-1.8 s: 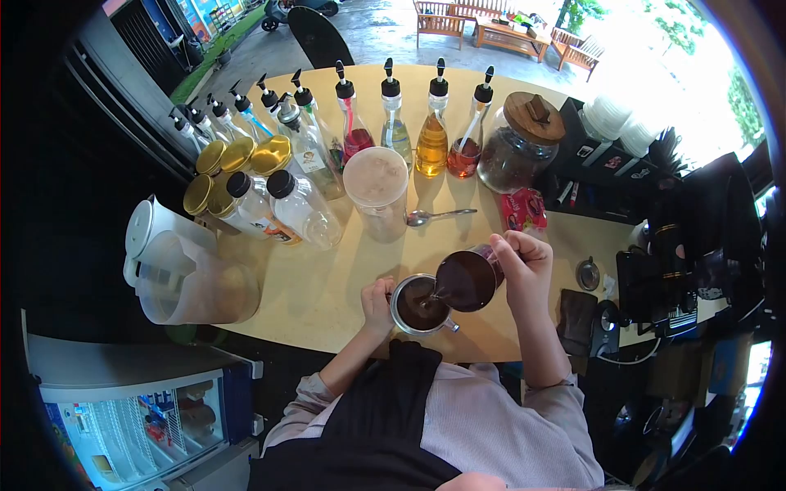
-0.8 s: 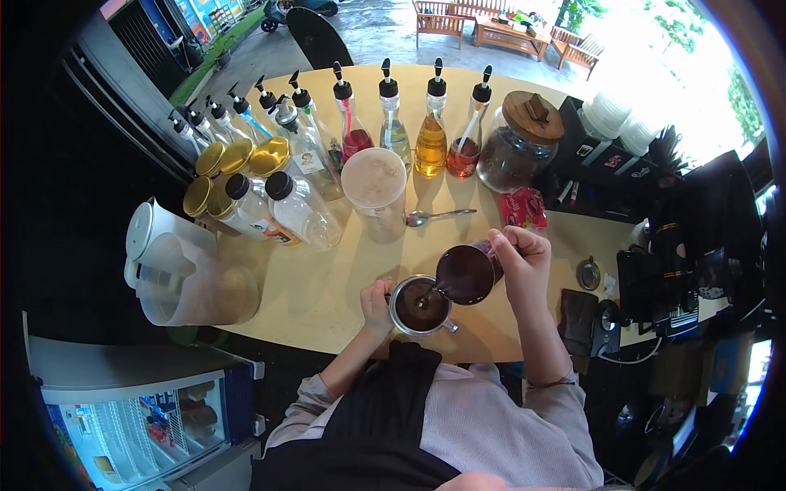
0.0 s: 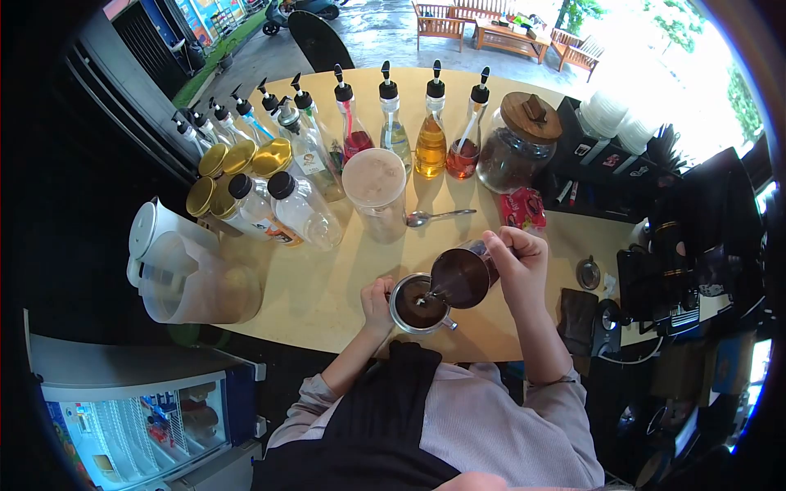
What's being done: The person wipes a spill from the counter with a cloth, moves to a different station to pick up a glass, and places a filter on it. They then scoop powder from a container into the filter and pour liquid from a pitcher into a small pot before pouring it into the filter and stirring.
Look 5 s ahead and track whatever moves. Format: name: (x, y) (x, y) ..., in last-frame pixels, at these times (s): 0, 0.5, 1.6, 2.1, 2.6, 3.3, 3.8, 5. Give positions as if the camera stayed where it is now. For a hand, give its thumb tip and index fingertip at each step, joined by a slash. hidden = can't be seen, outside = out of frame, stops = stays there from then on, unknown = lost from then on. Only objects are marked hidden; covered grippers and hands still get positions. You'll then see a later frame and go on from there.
small metal pot with handle: (462, 277) (476, 284) (488, 287) stops
metal spoon: (440, 215) (440, 215) (440, 215) (440, 215) (440, 217) (477, 286) (442, 306) (447, 308)
right hand: (485, 230)/(506, 259) (495, 233)/(510, 264) (508, 274)/(506, 281) (515, 226)/(512, 226) (460, 216)/(458, 209) (509, 252)/(510, 248) (462, 311)/(457, 299) (456, 321)/(448, 307)

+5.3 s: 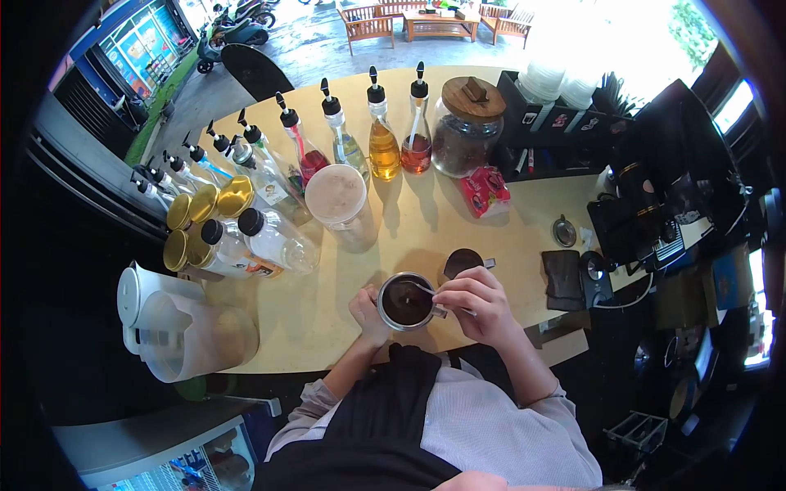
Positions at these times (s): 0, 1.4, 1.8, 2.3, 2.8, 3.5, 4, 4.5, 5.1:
metal spoon: (437, 296) (432, 297) (434, 294) (429, 296) (434, 286) (442, 296) (436, 306) (421, 316) (435, 278)
right hand: (446, 306)/(438, 294) (440, 307)/(432, 297) (441, 306)/(435, 296) (436, 304)/(430, 294) (441, 297)/(436, 287) (454, 304)/(452, 295) (437, 323)/(436, 312) (424, 327)/(421, 319) (441, 280)/(437, 274)

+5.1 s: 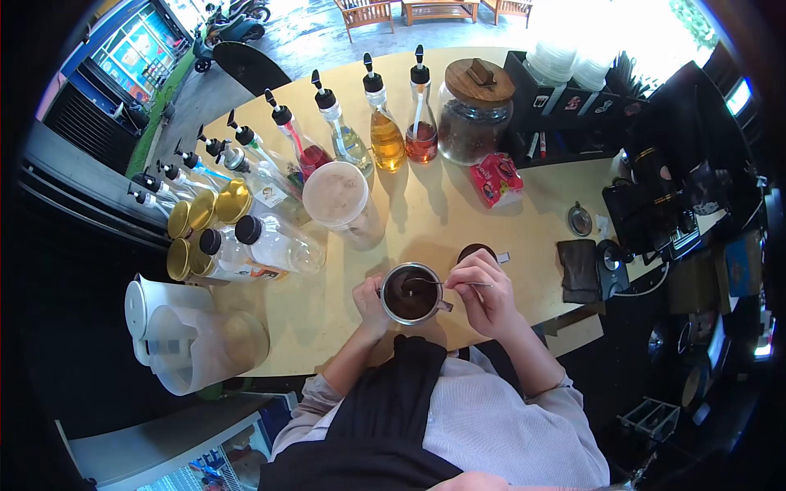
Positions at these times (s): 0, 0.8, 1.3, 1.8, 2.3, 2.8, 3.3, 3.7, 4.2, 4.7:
metal spoon: (445, 284) (440, 294) (444, 290) (440, 297) (443, 291) (439, 294) (439, 287) (437, 294) (434, 293) (427, 293)
right hand: (451, 284)/(447, 278) (449, 295)/(441, 291) (447, 293)/(444, 288) (444, 302)/(442, 295) (445, 299)/(443, 290) (442, 302)/(442, 292) (437, 298)/(442, 286) (434, 303)/(438, 290) (431, 301)/(437, 289) (416, 293)/(426, 281)

